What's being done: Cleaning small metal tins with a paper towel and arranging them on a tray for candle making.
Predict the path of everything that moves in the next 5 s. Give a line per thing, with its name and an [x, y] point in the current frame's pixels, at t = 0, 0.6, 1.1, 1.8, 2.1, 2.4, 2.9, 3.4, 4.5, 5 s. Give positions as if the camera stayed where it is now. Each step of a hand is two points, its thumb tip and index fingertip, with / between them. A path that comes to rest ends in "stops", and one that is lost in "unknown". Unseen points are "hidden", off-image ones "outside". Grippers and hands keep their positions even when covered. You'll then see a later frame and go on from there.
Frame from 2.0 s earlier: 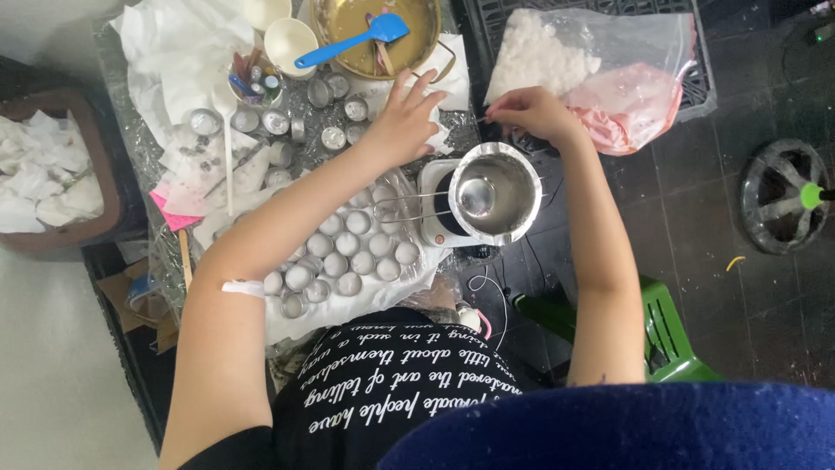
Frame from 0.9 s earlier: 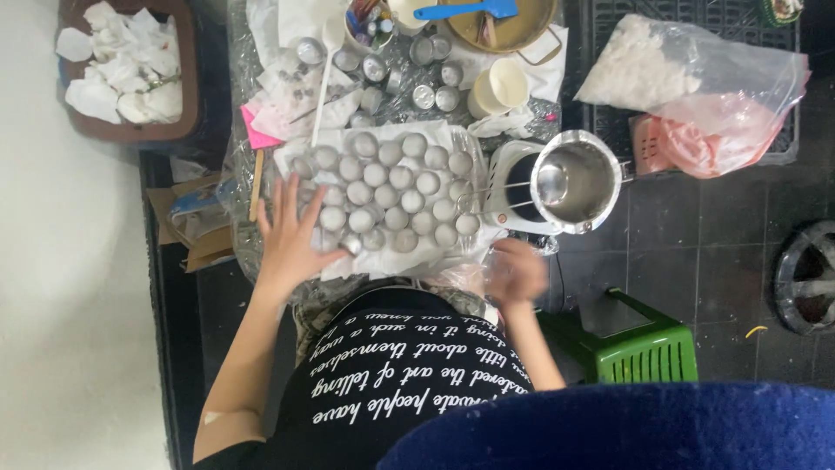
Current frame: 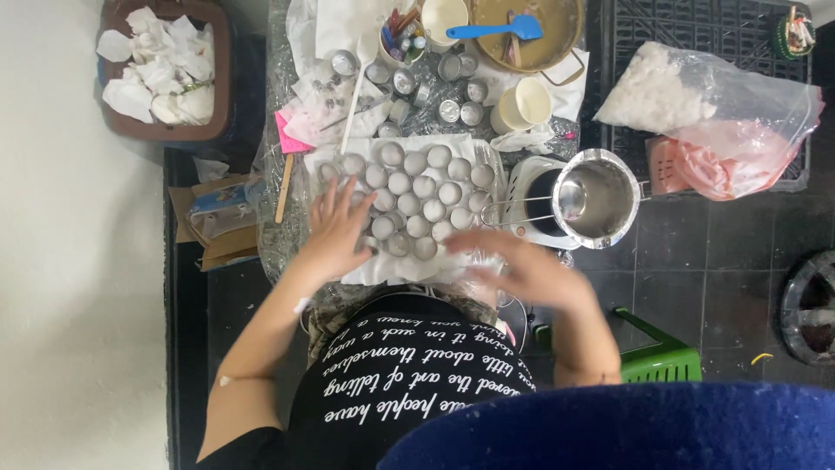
small silver tin: hidden hidden hidden hidden hidden hidden hidden [434, 86] [434, 94] [542, 32]
left hand: [369, 255]/[373, 193] [407, 144]/[393, 144] [404, 109]/[396, 108] [397, 96]/[388, 91] [390, 92]/[380, 86] [385, 118]/[374, 112] [386, 120]/[376, 114] [406, 110]/[395, 104] [415, 114]/[404, 108] [446, 126]/[441, 112]
right hand: [465, 277]/[447, 252] [420, 110]/[415, 107] [454, 105]/[444, 93] [444, 101]/[445, 92] [432, 97]/[428, 86] [410, 103]/[407, 94] [414, 103]/[420, 96] [443, 81]/[450, 78] [433, 91]/[432, 83] [553, 35]/[561, 20]

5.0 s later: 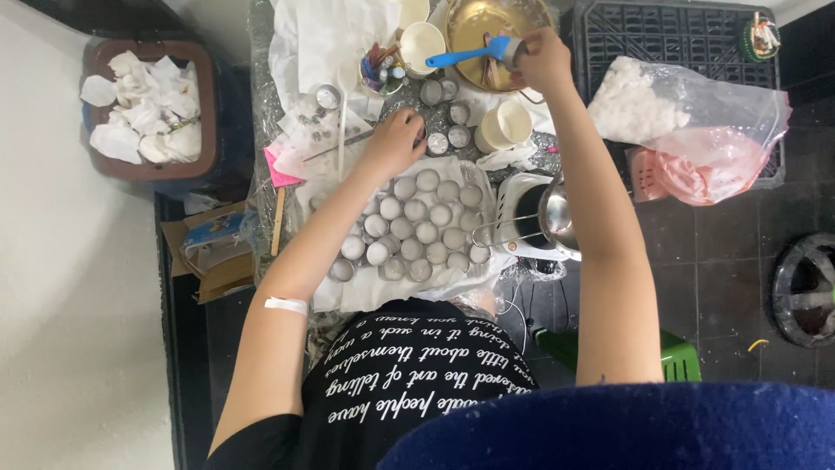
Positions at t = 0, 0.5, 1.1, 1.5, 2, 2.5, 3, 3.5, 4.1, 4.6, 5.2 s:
small silver tin: [509, 50] [482, 103] [517, 124] hidden hidden hidden hidden hidden hidden hidden hidden
bunch of small silver tins: hidden [442, 137] [464, 125] [526, 113] [519, 127] stops
left hand: [423, 144]/[417, 131] [445, 151]/[441, 133] [464, 145]/[460, 119] [535, 132]/[531, 102] [509, 144]/[506, 122] [477, 152]/[474, 125] [460, 136]/[460, 104] [471, 129]/[475, 94] [340, 112]/[333, 84] [470, 156]/[471, 117] [363, 235]/[360, 206]
right hand: [519, 52]/[525, 37] [488, 101]/[480, 87] [524, 123]/[524, 101] [551, 110]/[545, 97] [545, 124]/[535, 104] [529, 111]/[522, 96] [579, 139]/[569, 129] [554, 137]/[542, 128] [557, 98]/[553, 86] [541, 159]/[531, 140] [422, 243]/[404, 214]

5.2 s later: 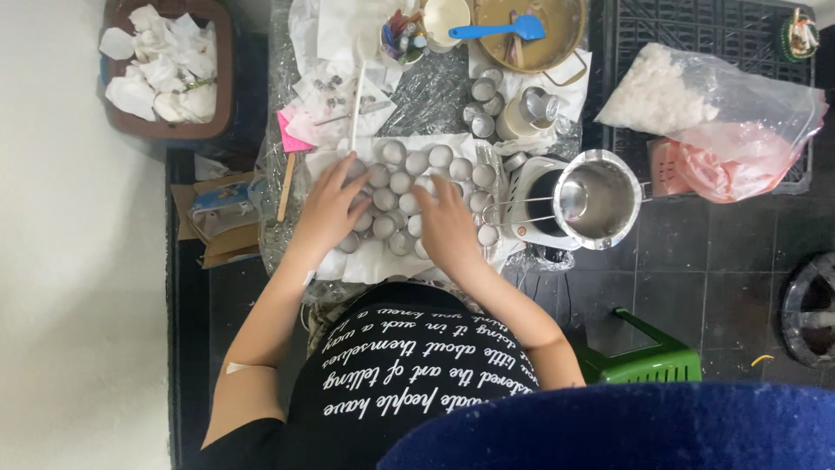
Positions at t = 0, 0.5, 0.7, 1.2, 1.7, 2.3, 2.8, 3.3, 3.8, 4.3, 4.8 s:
left hand: [370, 204]/[369, 174] [376, 226]/[369, 200] [377, 249]/[371, 206] [375, 228]/[368, 222] [379, 249]/[377, 207] [377, 214]/[381, 193] [395, 112]/[396, 74] [373, 240]/[366, 199] [378, 227]/[370, 201] [394, 193]/[386, 165] [394, 140]/[389, 96]
right hand: [430, 216]/[414, 184] [409, 183]/[407, 152] [412, 179]/[414, 151] [410, 133]/[411, 116] [411, 218]/[410, 186] [421, 206]/[415, 196] [429, 117]/[427, 107] [429, 232]/[426, 197] [430, 244]/[431, 223] [434, 231]/[434, 219] [435, 244]/[425, 218]

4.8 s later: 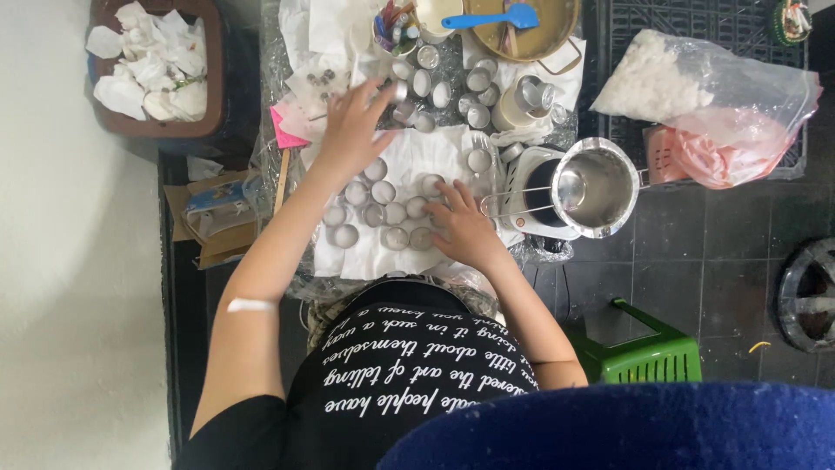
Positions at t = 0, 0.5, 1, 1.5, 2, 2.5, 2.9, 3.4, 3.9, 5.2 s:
small silver tin: hidden hidden [445, 225] [445, 225] [445, 225] [445, 225] [444, 221] [444, 215] [424, 201] [439, 226]
small silver tin: [344, 236] [349, 228] [369, 139] [401, 80] [398, 66] hidden hidden hidden hidden hidden
left hand: [396, 133]/[391, 89] [366, 242]/[366, 217] [385, 145]/[378, 125] [410, 102]/[415, 70] [412, 78]/[400, 40] [395, 75]/[385, 38] [375, 128]/[359, 88] [363, 220]/[365, 198] [340, 198]/[339, 186] [373, 82]/[370, 76]
right hand: [437, 239]/[427, 212] [433, 222]/[431, 205] [433, 187]/[429, 181] [435, 212]/[428, 199] [427, 169]/[432, 155] [407, 92]/[412, 67] [419, 208]/[421, 167] [444, 231]/[435, 206] [426, 211]/[417, 189] [435, 230]/[428, 218]

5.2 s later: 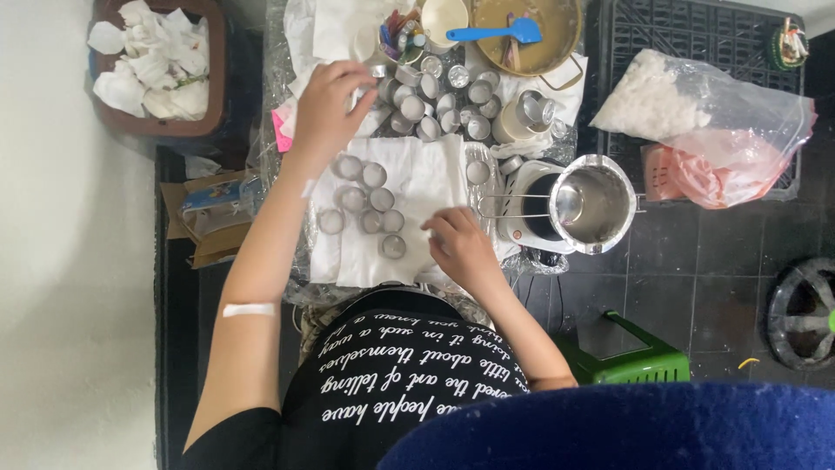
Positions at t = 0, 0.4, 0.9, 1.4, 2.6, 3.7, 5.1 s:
small silver tin: [393, 247] [393, 247] [393, 247] [393, 247] [393, 247] [389, 244] [442, 208]
small silver tin: [373, 175] [373, 175] [373, 175] [383, 173] [406, 185] hidden hidden
small silver tin: [350, 167] [350, 167] [350, 167] [346, 175] [412, 72] hidden hidden
small silver tin: [437, 236] [401, 73] hidden hidden hidden hidden hidden
white paper towel: [393, 211] [374, 211] stops
left hand: [374, 93]/[371, 87] [349, 248]/[348, 206] [349, 208]/[352, 174] [358, 210]/[355, 182] [419, 90]/[415, 57] [351, 214]/[345, 203] [421, 254]/[429, 217]
right hand: [433, 240]/[426, 228] [409, 104]/[405, 81] [387, 221]/[378, 185] [388, 213]/[376, 183] [406, 187]/[403, 174] [395, 243]/[390, 217] [447, 208]/[443, 194]

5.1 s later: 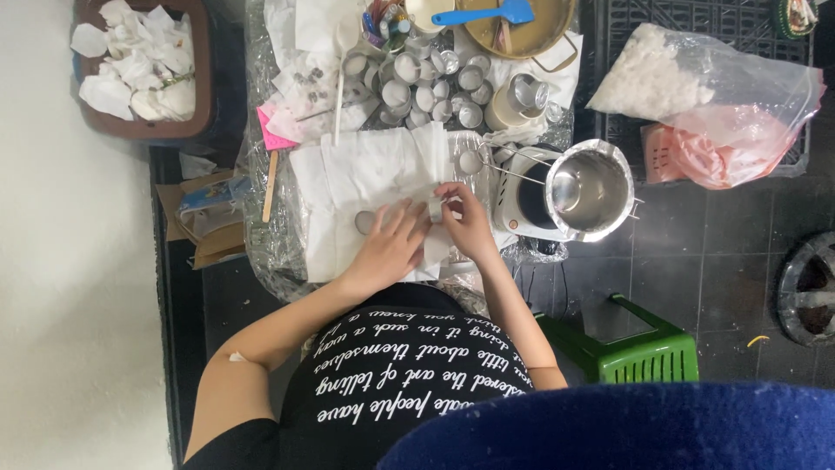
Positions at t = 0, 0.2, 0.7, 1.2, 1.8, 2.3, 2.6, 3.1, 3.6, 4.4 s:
small silver tin: [367, 222] [367, 222] [367, 222] [367, 222] [367, 222] [367, 222] [367, 222] [367, 222] [367, 222] [445, 90]
left hand: [420, 255]/[427, 217] [418, 247]/[437, 209] [434, 248]/[437, 193] [439, 246]/[433, 210] [439, 246]/[441, 191] [425, 239]/[446, 188] [424, 239]/[447, 187] [429, 240]/[441, 193] [428, 238]/[441, 195] [431, 239]/[454, 186]
right hand: [444, 207]/[440, 192] [455, 208]/[453, 195] [449, 212]/[450, 196] [448, 213]/[440, 202] [394, 52]/[388, 44] [456, 60]/[451, 55] [443, 63]/[441, 55] [356, 95]/[355, 95] [352, 116]/[341, 107] [454, 97]/[443, 69]

